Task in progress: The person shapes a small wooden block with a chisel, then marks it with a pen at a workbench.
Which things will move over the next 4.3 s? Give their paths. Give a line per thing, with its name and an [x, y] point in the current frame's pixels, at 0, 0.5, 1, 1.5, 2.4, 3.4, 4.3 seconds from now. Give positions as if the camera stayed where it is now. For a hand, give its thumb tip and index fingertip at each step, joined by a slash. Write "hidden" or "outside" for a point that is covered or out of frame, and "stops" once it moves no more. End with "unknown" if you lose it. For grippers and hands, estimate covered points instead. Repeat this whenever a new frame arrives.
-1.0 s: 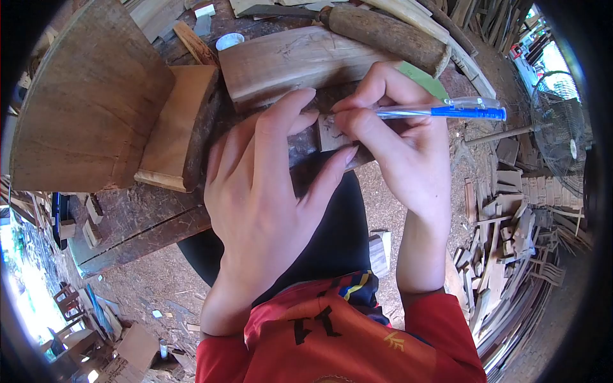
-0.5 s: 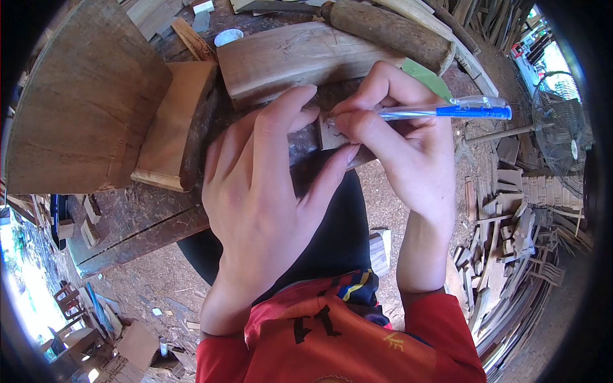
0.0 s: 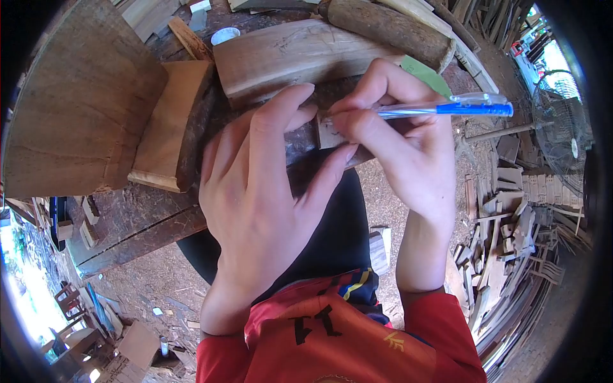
blue and clear ballpoint pen: [424, 110] [437, 109] [434, 112] [439, 111] [441, 115] [427, 129] [404, 95]
small wooden block with pen marks: [331, 131] [334, 127] [335, 126] [335, 127] [323, 116] [311, 120] [311, 122]
left hand: [328, 150]/[303, 88] [333, 149]/[303, 90] [332, 147]/[302, 90] [333, 147]/[305, 91] [327, 140]/[269, 72] [317, 138]/[288, 105] [311, 147]/[273, 82]
right hand: [341, 123]/[351, 121] [375, 108]/[378, 109] [367, 111]/[372, 110] [371, 112]/[377, 116] [379, 110]/[383, 107] [356, 125]/[359, 112] [331, 118]/[326, 109]

